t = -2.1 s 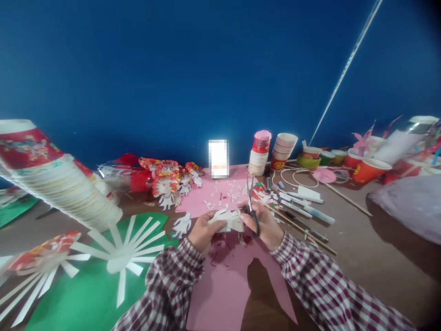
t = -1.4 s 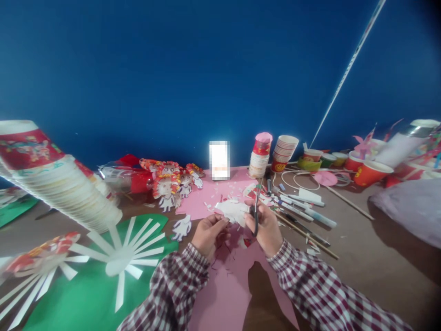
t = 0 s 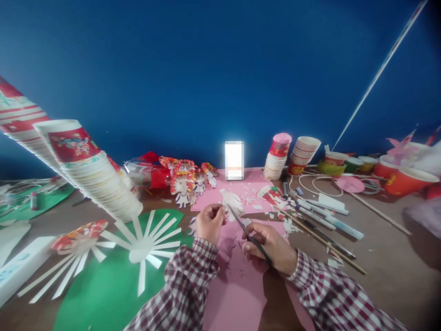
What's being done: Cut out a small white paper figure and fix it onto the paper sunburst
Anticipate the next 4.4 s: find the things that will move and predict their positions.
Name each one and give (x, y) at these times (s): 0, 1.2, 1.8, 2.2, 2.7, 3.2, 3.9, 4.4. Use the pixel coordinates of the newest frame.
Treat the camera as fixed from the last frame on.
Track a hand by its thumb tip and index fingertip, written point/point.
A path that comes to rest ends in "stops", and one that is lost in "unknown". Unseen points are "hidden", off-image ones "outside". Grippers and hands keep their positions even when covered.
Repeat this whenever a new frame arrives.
small white paper figure: (232, 204) (235, 205) (242, 210) stops
left hand: (226, 207)/(224, 208) (230, 208)/(228, 210) (236, 212)/(235, 215) (235, 212)/(233, 214) (236, 213)/(235, 216) stops

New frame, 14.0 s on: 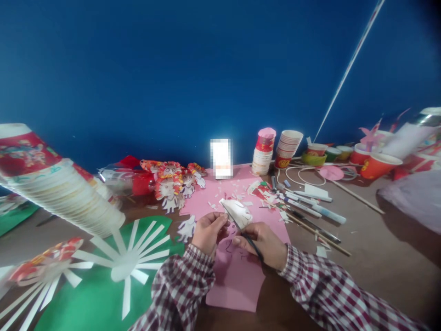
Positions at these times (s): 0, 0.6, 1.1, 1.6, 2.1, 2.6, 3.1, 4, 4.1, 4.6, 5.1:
small white paper figure: (236, 212) (236, 212) (236, 212) (222, 203) (222, 205) (227, 208) stops
left hand: (229, 214)/(226, 218) (228, 213)/(226, 217) (228, 213)/(226, 218) (218, 208)/(215, 211) (220, 210)/(218, 214) (225, 213)/(224, 218) (223, 211)/(218, 214) stops

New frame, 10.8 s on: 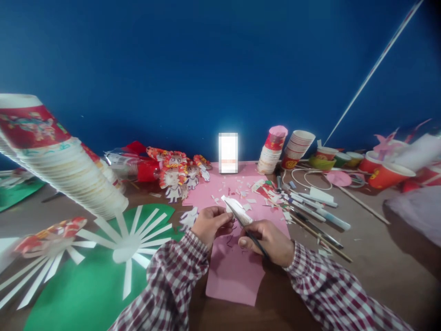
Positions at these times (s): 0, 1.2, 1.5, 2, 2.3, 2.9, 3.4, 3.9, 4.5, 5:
black-handled scissors: (246, 230) (248, 232) (248, 232) (248, 232) (248, 232) (246, 233) (256, 216) (262, 214) stops
small white paper figure: (236, 209) (233, 210) (233, 211) (233, 210) (233, 211) (230, 204) (230, 198) (246, 209) (244, 212) (247, 213)
left hand: (236, 214)/(231, 216) (235, 216)/(230, 219) (234, 216)/(229, 220) (234, 215)/(230, 220) (233, 216)/(229, 220) (227, 208)/(225, 211) (226, 203)/(224, 207) (246, 216)/(240, 218) (244, 218)/(242, 220) (241, 218)/(240, 220)
right hand: (240, 244)/(245, 247) (241, 247)/(246, 248) (241, 247)/(247, 249) (241, 246)/(247, 249) (241, 248)/(247, 249) (241, 253)/(241, 244) (247, 232)/(246, 215) (252, 219)/(251, 208) (253, 223)/(250, 208) (250, 224)/(250, 209)

